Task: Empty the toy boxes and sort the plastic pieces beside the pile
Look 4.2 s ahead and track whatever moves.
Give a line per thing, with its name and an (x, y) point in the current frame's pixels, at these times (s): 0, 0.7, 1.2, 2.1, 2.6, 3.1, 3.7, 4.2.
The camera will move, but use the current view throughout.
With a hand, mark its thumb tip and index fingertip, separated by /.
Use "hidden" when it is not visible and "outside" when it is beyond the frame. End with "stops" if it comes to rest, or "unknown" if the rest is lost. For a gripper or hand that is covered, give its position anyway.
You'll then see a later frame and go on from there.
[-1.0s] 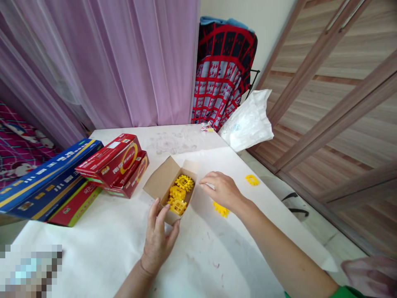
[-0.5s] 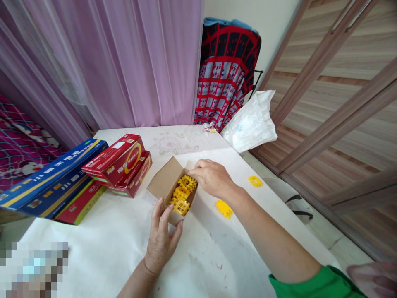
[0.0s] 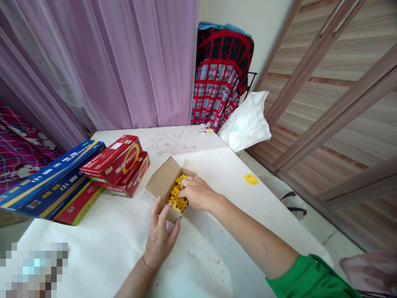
left hand: (176, 217)/(170, 203) (175, 217)/(170, 203) (175, 217)/(170, 203) (175, 217)/(170, 204) (175, 217)/(171, 204) (175, 216)/(172, 203) (173, 218)/(176, 210) (172, 219)/(175, 211)
right hand: (184, 196)/(179, 199) (183, 197)/(183, 199) (178, 207)/(177, 206) (180, 197)/(182, 198) (182, 196)/(184, 198) (183, 199)/(182, 201) (181, 201)/(181, 203) (185, 200)/(184, 200)

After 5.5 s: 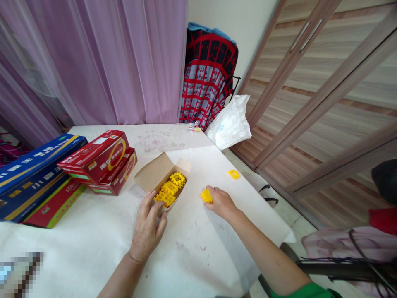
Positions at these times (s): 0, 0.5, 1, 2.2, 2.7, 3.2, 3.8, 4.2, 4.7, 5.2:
yellow plastic gear piece: (207, 196) (209, 198) (209, 198) (209, 198) (208, 194) (177, 180) (173, 181) (172, 181) (166, 196) (162, 196)
yellow plastic gear piece: (234, 174) (234, 173) (230, 174) (208, 194) (206, 191) (175, 177) (171, 179) (170, 179) (175, 185) (175, 185)
left hand: (163, 212)/(164, 205) (162, 211)/(164, 205) (162, 212)/(164, 205) (162, 212)/(164, 205) (162, 212)/(164, 205) (162, 212)/(165, 205) (162, 213)/(165, 205) (162, 212)/(160, 199) (162, 212)/(160, 197) (161, 213)/(164, 203)
right hand: (207, 204)/(207, 192) (231, 176)/(237, 170) (227, 176)/(231, 172) (206, 201)/(206, 191) (207, 199)/(206, 188) (176, 187)/(177, 173) (174, 189)/(177, 180) (173, 187)/(174, 178) (186, 182)/(182, 185) (182, 182)/(176, 183)

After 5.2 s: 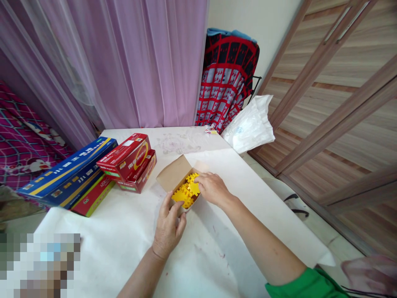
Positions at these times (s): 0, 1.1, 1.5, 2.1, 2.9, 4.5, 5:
left hand: (180, 214)/(182, 205) (180, 214)/(182, 205) (180, 214)/(182, 204) (180, 214)/(183, 205) (169, 207)/(157, 194) (169, 149)/(167, 164) (173, 179)/(171, 181)
right hand: (200, 185)/(193, 185) (196, 183)/(189, 183) (200, 177)/(197, 180) (189, 187)/(186, 188) (207, 165)/(202, 168) (185, 153)/(186, 157) (198, 170)/(193, 170)

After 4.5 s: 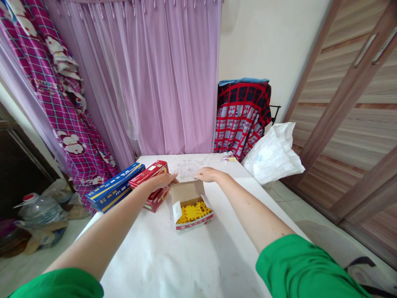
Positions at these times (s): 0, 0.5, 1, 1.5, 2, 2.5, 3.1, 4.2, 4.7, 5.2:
small white and red cardboard box: (192, 207) (193, 213) (194, 213) (194, 212) (194, 211) (191, 191) (188, 178) stops
left hand: (181, 174)/(179, 187) (181, 201)/(180, 203) (181, 219)/(184, 207) (182, 216)/(189, 206) (183, 226)/(190, 212) (185, 200)/(181, 184) (184, 196)/(176, 184) (174, 223)/(177, 215) (160, 237)/(158, 229) (143, 198)/(129, 192)
right hand: (196, 179)/(198, 183) (206, 197)/(203, 196) (207, 210)/(198, 203) (206, 210)/(198, 206) (205, 221)/(200, 206) (227, 210)/(224, 204) (226, 209)/(223, 205) (228, 218)/(224, 213) (232, 242)/(226, 234) (231, 246)/(225, 239)

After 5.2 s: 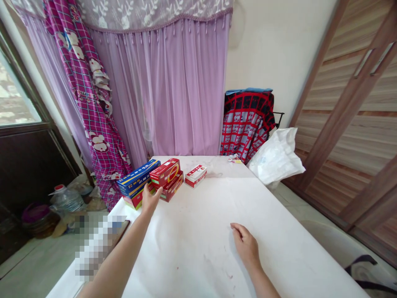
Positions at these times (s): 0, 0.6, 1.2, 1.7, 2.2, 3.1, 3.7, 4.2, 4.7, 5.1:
red box with yellow ring logo: (165, 173) (178, 182) (206, 219) (208, 218) (207, 218) (208, 220) (208, 220) (209, 220) (206, 217) (206, 218)
pile of blue plastic pieces: hidden hidden hidden hidden hidden (216, 219) (212, 214) (210, 213) (209, 212) (205, 212)
left hand: (161, 187)/(148, 182) (172, 195)/(162, 186) (191, 229)/(184, 208) (193, 221)/(187, 206) (193, 223)/(187, 207) (191, 220)/(189, 203) (189, 215)/(182, 203) (191, 213)/(181, 202) (187, 203)/(181, 200) (181, 198)/(181, 199)
right hand: (235, 230)/(230, 226) (235, 232)/(229, 228) (218, 211)/(213, 205) (223, 219)/(215, 208) (221, 216)/(214, 209) (224, 207)/(221, 194) (229, 206)/(223, 204) (232, 202)/(226, 199) (230, 204)/(226, 199) (221, 220)/(222, 207)

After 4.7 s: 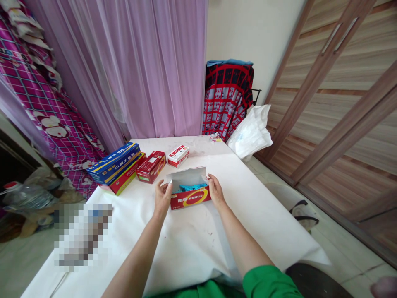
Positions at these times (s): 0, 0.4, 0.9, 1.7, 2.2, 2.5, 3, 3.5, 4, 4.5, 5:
red box with yellow ring logo: (189, 192) (189, 193) (208, 171) (203, 179) (200, 180) (190, 182) (189, 181) (183, 180) (186, 180) (186, 177) (210, 160)
pile of blue plastic pieces: (191, 188) (187, 188) (204, 168) (180, 178) (159, 178) stops
left hand: (170, 183)/(164, 180) (163, 179)/(164, 180) (165, 188)/(164, 183) (160, 197)/(159, 189) (160, 196)/(160, 188) (161, 196)/(161, 187) (178, 201)/(186, 190) (172, 205)/(179, 193) (174, 201)/(179, 193) (163, 197)/(165, 189) (163, 196)/(164, 190)
right hand: (210, 178)/(207, 174) (203, 193)/(203, 182) (218, 171)/(224, 158) (213, 187)/(214, 178) (205, 185)/(209, 183) (197, 186)/(205, 179) (198, 194)/(203, 186) (187, 189)/(193, 179) (194, 189)/(205, 172) (196, 183)/(205, 162) (221, 167)/(229, 164)

